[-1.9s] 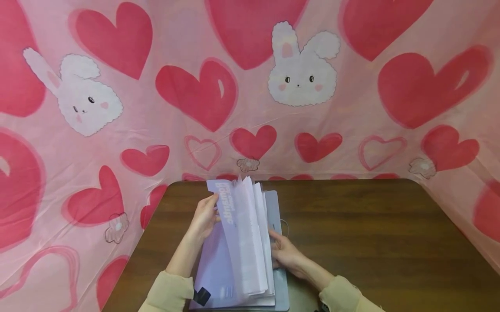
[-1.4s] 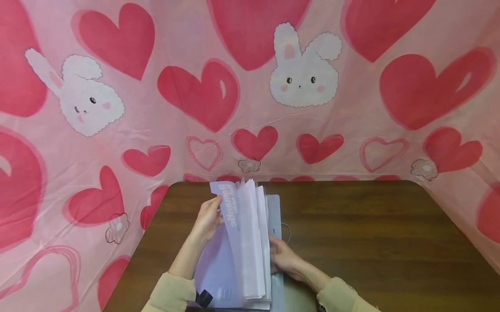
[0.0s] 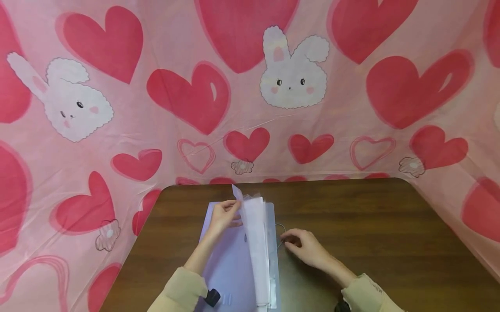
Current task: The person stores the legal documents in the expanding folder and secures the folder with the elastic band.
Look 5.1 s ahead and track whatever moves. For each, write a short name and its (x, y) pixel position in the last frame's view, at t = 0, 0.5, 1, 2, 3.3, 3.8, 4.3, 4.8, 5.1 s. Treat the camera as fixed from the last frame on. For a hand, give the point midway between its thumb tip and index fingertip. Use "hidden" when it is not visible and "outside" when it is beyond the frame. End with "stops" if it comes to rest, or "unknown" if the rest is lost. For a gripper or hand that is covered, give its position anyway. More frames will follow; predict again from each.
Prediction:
left hand: (239, 205) (252, 202) (259, 204) (232, 231) (208, 257) (203, 256) stops
right hand: (281, 244) (286, 246) (285, 248) (284, 250) (284, 251) (286, 249) (287, 238) (293, 237) (292, 240)

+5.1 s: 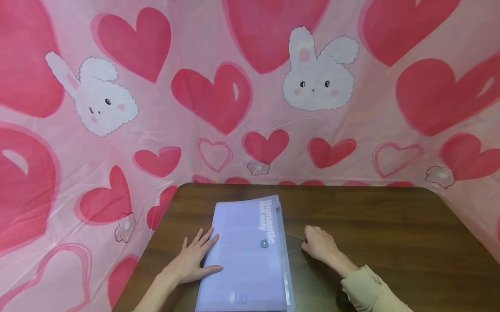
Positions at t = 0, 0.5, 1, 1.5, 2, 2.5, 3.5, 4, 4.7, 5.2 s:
right hand: (308, 246) (298, 245) (288, 237) (284, 236) (279, 240) (277, 242) (268, 251) stops

